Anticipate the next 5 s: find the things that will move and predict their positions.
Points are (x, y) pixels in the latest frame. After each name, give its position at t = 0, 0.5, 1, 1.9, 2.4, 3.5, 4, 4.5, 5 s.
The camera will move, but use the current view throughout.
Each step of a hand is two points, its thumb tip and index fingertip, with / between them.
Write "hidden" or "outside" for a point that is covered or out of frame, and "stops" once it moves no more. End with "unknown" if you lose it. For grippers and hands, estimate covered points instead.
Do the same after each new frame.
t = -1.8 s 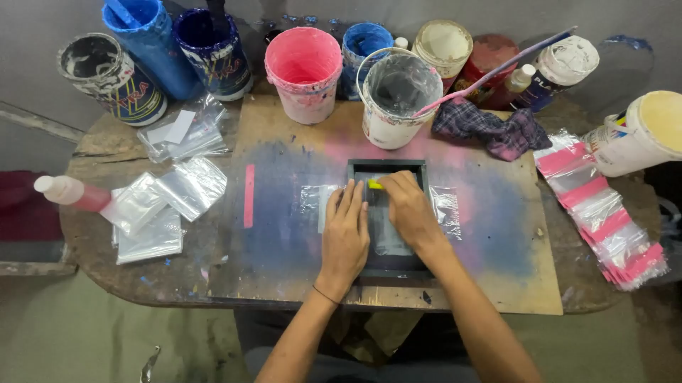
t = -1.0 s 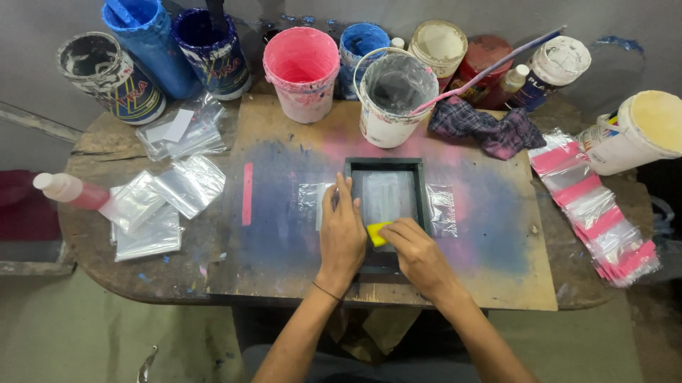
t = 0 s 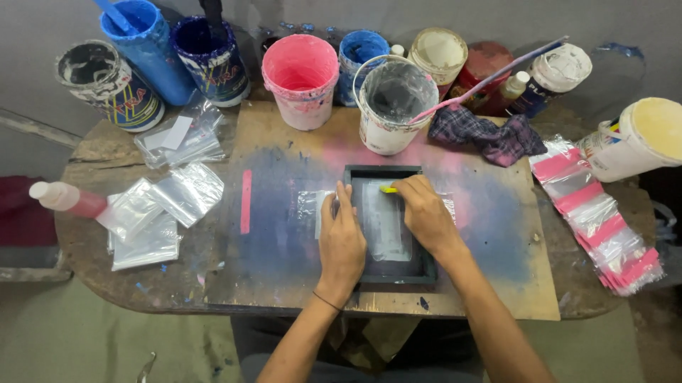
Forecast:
small yellow squeegee: (390, 189) (393, 219) (392, 251) (378, 201) (382, 255) (381, 203) (385, 230) (387, 247) (388, 198)
right hand: (405, 191)/(392, 189) (411, 227)/(395, 221) (403, 260)/(390, 250) (396, 205)/(378, 203) (400, 259)/(383, 256) (394, 210)/(380, 204) (398, 241)/(385, 233) (397, 259)/(387, 253) (396, 201)/(389, 201)

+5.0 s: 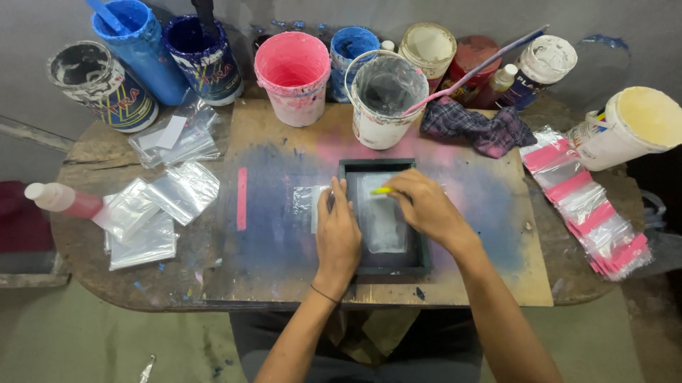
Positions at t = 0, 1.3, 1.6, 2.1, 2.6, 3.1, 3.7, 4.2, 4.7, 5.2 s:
small yellow squeegee: (383, 190) (381, 246) (381, 190) (374, 188) (379, 223) (382, 247) (373, 182) (377, 218) (387, 218) (377, 178)
right hand: (391, 194)/(384, 193) (393, 247)/(378, 245) (389, 191)/(379, 188) (388, 191)/(371, 187) (391, 234)/(376, 226) (388, 260)/(379, 249) (388, 182)/(373, 183) (397, 224)/(376, 220) (400, 220)/(385, 217) (386, 178)/(377, 178)

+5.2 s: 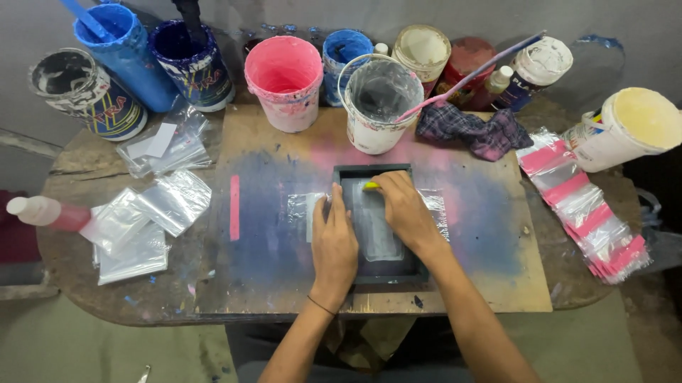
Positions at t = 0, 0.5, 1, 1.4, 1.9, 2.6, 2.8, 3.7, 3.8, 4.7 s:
small yellow squeegee: (372, 185) (371, 196) (376, 231) (379, 251) (374, 189) (374, 226) (378, 246) (365, 187) (363, 197) (383, 220)
right hand: (382, 185)/(372, 185) (386, 202)/(370, 198) (388, 240)/(373, 235) (386, 265)/(377, 252) (384, 193)/(372, 188) (393, 232)/(371, 228) (397, 254)/(376, 243) (376, 189)/(363, 189) (379, 202)/(362, 198) (400, 221)/(383, 218)

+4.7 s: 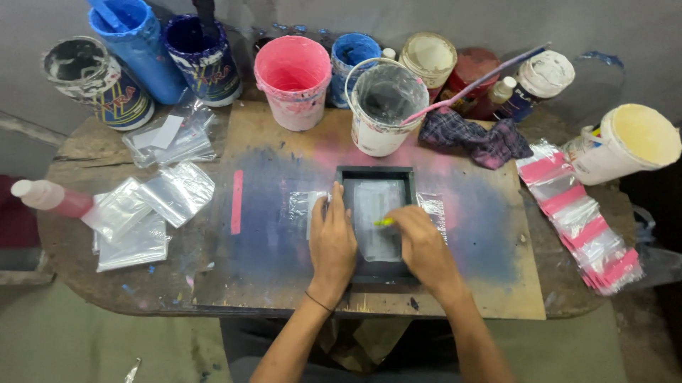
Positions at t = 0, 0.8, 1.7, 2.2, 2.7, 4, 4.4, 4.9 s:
small yellow squeegee: (384, 221) (378, 212) (376, 186) (372, 205) (376, 235) (372, 199) (377, 244) (368, 189)
right hand: (401, 223)/(383, 220) (394, 215)/(378, 211) (385, 187)/(374, 186) (381, 211)/(369, 206) (385, 247)/(373, 238) (386, 201)/(370, 201) (390, 248)/(373, 245) (378, 192)/(368, 187)

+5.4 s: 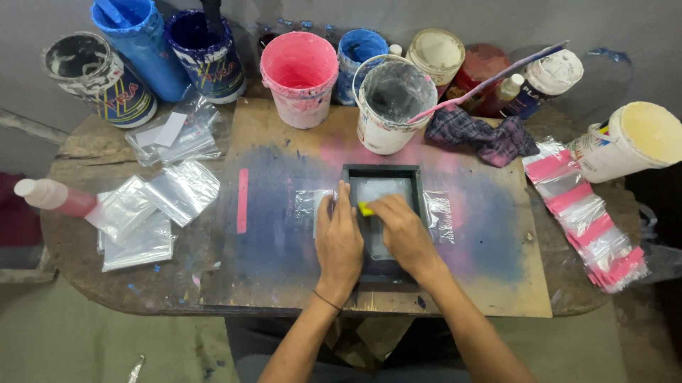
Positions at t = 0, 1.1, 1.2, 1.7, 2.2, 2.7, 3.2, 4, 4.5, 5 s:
small yellow squeegee: (365, 209) (384, 190) (387, 201) (390, 256) (378, 182) (377, 203) (382, 224) (386, 205) (378, 199) (383, 226)
right hand: (381, 211)/(363, 208) (395, 189)/(385, 192) (400, 200)/(385, 200) (404, 259)/(392, 251) (385, 179)/(375, 180) (393, 207)/(376, 204) (395, 238)/(379, 227) (399, 209)/(387, 204) (390, 208)/(377, 199) (392, 238)/(379, 231)

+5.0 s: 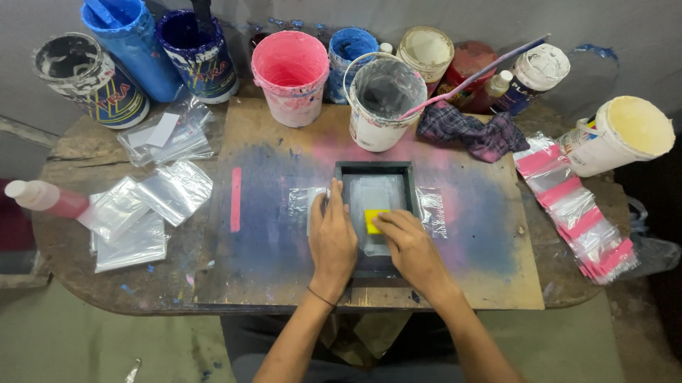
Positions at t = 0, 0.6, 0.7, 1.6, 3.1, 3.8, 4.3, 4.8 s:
small yellow squeegee: (376, 221) (381, 229) (381, 205) (376, 220) (375, 169) stops
left hand: (344, 207)/(336, 179) (345, 207)/(336, 180) (344, 207)/(336, 180) (343, 205)/(336, 180) (350, 205)/(342, 186) (292, 216)/(294, 200) (294, 218)/(300, 205) (293, 219)/(299, 205)
right hand: (385, 233)/(372, 226) (394, 235)/(382, 231) (392, 210)/(381, 206) (390, 225)/(371, 220) (403, 180)/(405, 162) (408, 205)/(415, 190) stops

